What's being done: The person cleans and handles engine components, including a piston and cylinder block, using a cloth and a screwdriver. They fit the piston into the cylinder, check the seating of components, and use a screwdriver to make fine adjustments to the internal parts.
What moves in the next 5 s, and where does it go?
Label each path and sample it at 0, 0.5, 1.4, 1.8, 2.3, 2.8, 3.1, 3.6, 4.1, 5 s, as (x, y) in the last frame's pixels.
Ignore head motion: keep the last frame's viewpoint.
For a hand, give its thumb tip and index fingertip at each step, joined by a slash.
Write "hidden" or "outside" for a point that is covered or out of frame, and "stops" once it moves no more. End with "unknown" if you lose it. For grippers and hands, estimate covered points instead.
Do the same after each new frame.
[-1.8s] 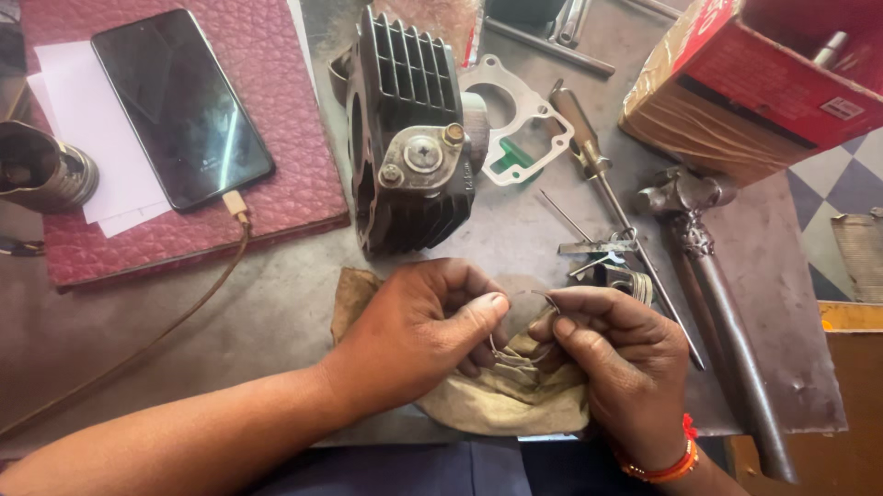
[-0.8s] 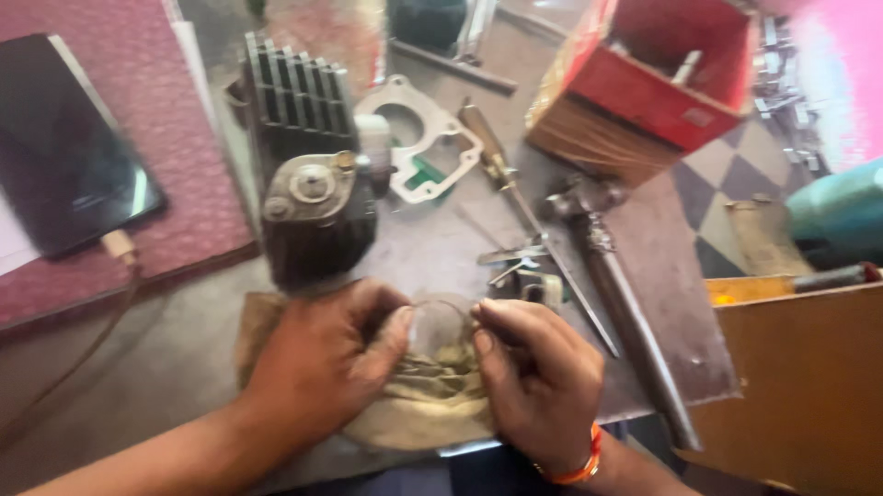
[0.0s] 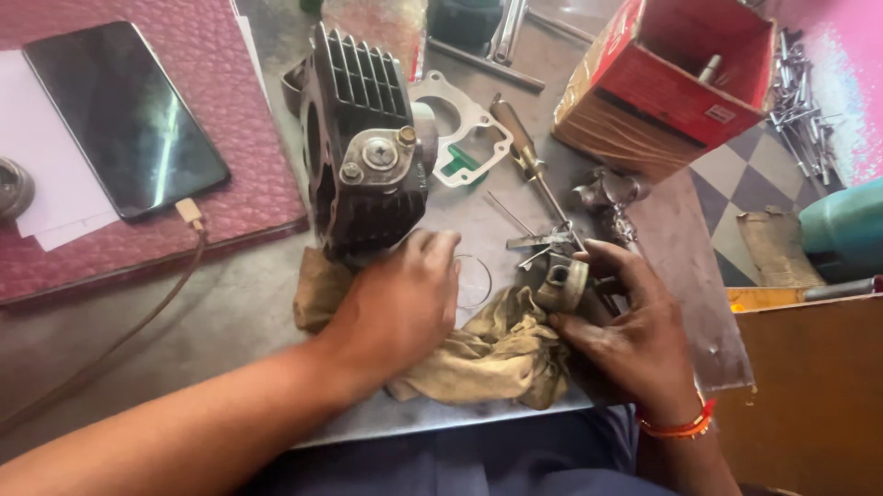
silver grooved piston: (561, 284) (493, 291) (489, 292) (500, 294) (492, 302) (495, 304) stops
left hand: (452, 272)/(449, 245) (497, 353)/(505, 248) (489, 325)/(492, 276) (491, 335)/(492, 270) (488, 324)/(492, 297) (496, 341)/(495, 299) stops
right hand: (556, 321)/(585, 243) (503, 320)/(519, 241) (518, 338)/(520, 252) (511, 337)/(509, 266) (507, 346)/(512, 263) (512, 332)/(511, 271) (525, 323)/(512, 274) (525, 335)/(518, 291) (527, 326)/(519, 294) (533, 317)/(519, 283)

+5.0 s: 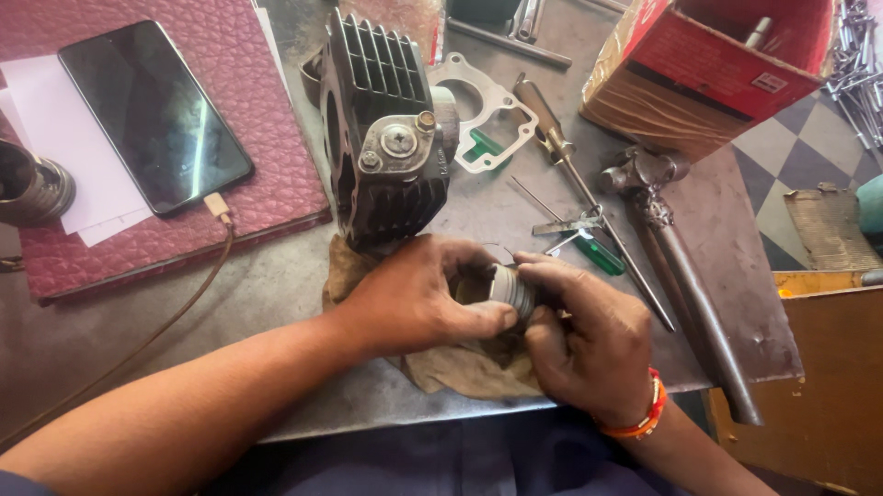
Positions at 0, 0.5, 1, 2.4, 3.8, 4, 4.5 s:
left hand: (507, 324)/(505, 290) (503, 307)/(509, 291) (499, 312)/(510, 292) (503, 326)/(526, 275) stops

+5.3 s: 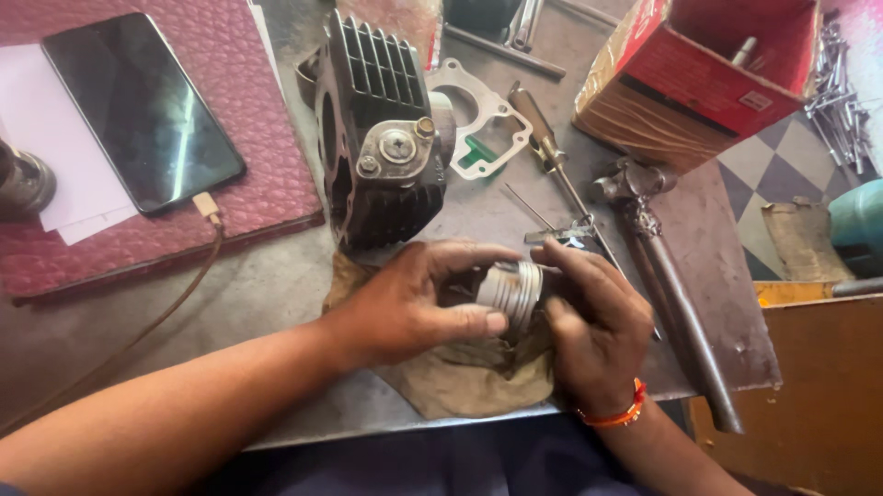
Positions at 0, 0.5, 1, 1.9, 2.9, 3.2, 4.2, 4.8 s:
silver grooved piston: (509, 293) (509, 297) (513, 298) (509, 282) (507, 264) (507, 259) (506, 230) (506, 230)
thin metal piston ring: (531, 296) (529, 300) (532, 305) (529, 288) (526, 293) (537, 318) (582, 282) (532, 295)
left hand: (498, 325)/(525, 267) (504, 330)/(530, 272) (509, 335)/(528, 272) (505, 327)/(521, 246) (503, 314)/(507, 228) (498, 299)/(515, 230) (538, 291)/(545, 270) (508, 281)/(512, 287)
right hand: (561, 298)/(550, 246) (547, 303)/(538, 263) (539, 294)/(534, 271) (503, 337)/(527, 262) (516, 341)/(523, 280) (532, 349)/(514, 322) (542, 317)/(601, 235) (571, 292)/(560, 273)

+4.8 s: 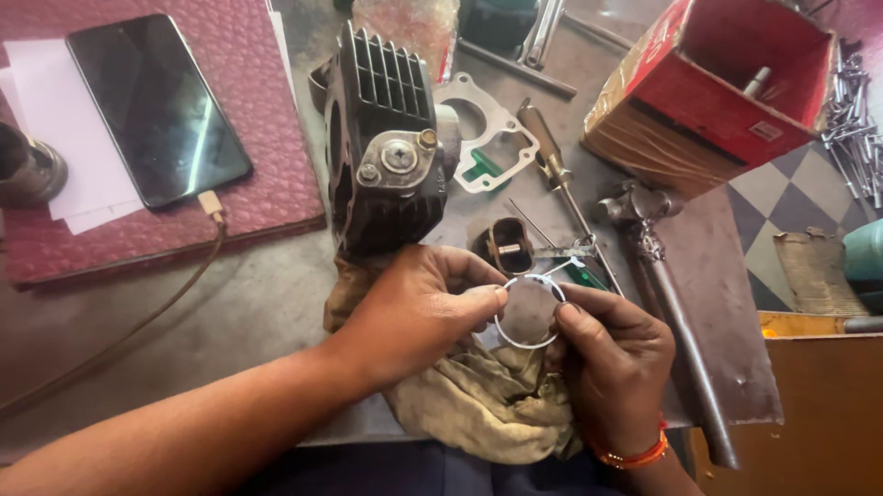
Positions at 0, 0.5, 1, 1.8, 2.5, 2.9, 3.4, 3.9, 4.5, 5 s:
left hand: (506, 296)/(509, 302) (503, 290)/(511, 294) (505, 291)/(516, 293) (508, 302)/(514, 302) (508, 304)/(515, 304) (509, 294)/(520, 290) (508, 293)/(531, 275) (510, 310)/(544, 274) (512, 302)/(527, 287) (507, 287)/(512, 301)
right hand: (569, 310)/(560, 291) (581, 313)/(565, 294) (579, 308)/(566, 293) (581, 312)/(566, 294) (581, 315)/(568, 298) (556, 333)/(563, 311) (509, 355)/(517, 344) (513, 358)/(520, 340) (551, 330)/(563, 313) (558, 318)/(563, 280)

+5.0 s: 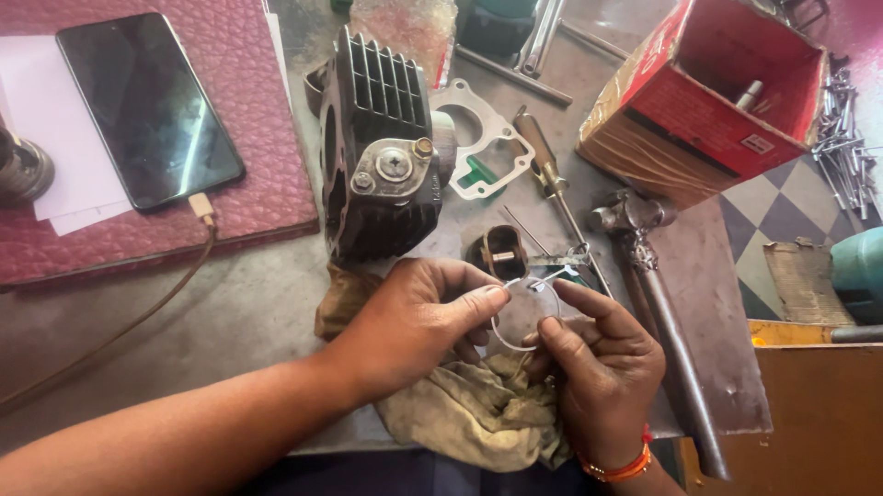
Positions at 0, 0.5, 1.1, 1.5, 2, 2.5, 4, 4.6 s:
left hand: (501, 295)/(506, 308) (499, 295)/(510, 306) (500, 297)/(510, 308) (501, 299)/(512, 310) (505, 299)/(508, 310) (508, 302)/(510, 313) (509, 300)/(513, 313) (523, 323)/(522, 319)
right hand: (551, 326)/(557, 287) (557, 327)/(553, 291) (563, 329)/(558, 301) (563, 328)/(559, 300) (565, 324)/(563, 297) (565, 325)/(562, 297) (567, 325)/(563, 299) (508, 340)/(555, 266)

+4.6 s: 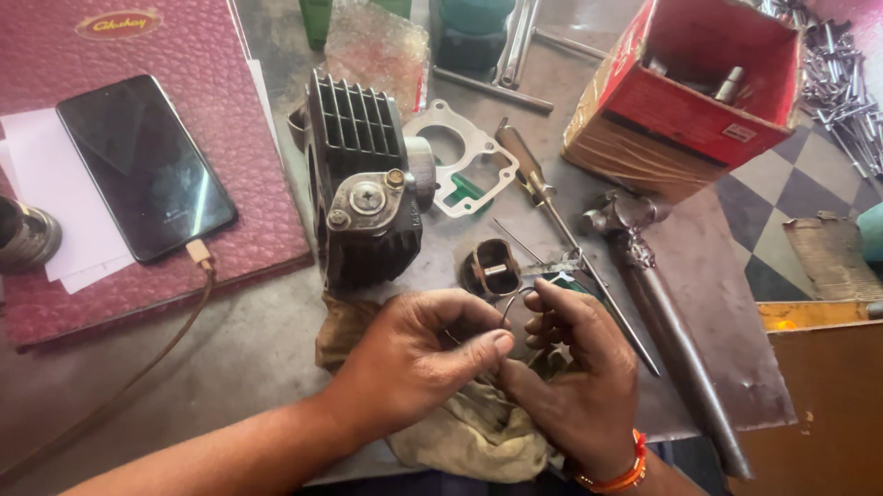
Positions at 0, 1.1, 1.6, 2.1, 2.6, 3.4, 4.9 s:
silver grooved piston: (493, 266) (500, 306) (497, 321) (510, 330) (515, 324) (500, 320) (496, 306)
thin metal piston ring: (520, 320) (652, 319) (620, 327) (603, 313) (539, 331) (524, 330) (507, 306)
left hand: (507, 343)/(509, 339) (463, 276)/(511, 284) (479, 268)/(515, 327) (491, 285)/(530, 319) (506, 313)/(529, 300) (508, 352)/(537, 284) (497, 269)/(517, 276)
right hand: (501, 359)/(537, 282) (607, 341)/(672, 294) (581, 354)/(638, 294) (569, 344)/(619, 280) (519, 379)/(559, 288) (506, 381)/(530, 290) (507, 337)/(517, 315)

